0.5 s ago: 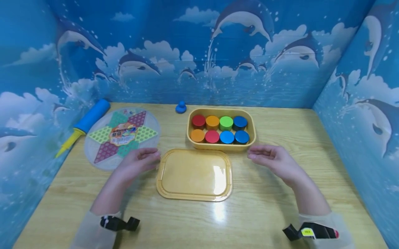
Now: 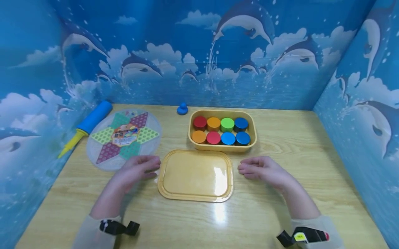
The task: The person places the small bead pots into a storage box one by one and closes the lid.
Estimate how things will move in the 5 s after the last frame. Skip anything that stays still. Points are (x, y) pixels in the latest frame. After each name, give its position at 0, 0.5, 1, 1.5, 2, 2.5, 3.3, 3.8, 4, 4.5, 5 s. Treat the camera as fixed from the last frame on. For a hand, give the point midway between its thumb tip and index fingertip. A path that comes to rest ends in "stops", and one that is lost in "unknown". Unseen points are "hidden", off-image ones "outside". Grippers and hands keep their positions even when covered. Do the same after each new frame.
yellow plastic box lid: (196, 175) (196, 175) (195, 176) (196, 176) (197, 173) (203, 161) (217, 121) (223, 109) stops
left hand: (158, 159) (160, 162) (162, 163) (161, 162) (162, 157) (167, 144) (178, 108) (179, 109) (174, 109) (178, 110) (179, 113)
right hand: (241, 165) (233, 170) (230, 169) (231, 168) (233, 167) (240, 155) (255, 114) (267, 106) (268, 108) (266, 109) (266, 111)

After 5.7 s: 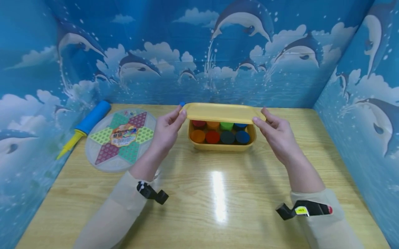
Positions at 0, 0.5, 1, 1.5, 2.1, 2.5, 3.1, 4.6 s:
yellow plastic box lid: (222, 113) (223, 117) (222, 118) (222, 120) (221, 121) (222, 121) (221, 124) (222, 127)
left hand: (184, 108) (188, 114) (190, 119) (192, 125) (192, 128) (193, 128) (193, 131) (198, 126)
right hand: (257, 114) (255, 120) (251, 125) (251, 127) (249, 129) (248, 129) (247, 131) (244, 129)

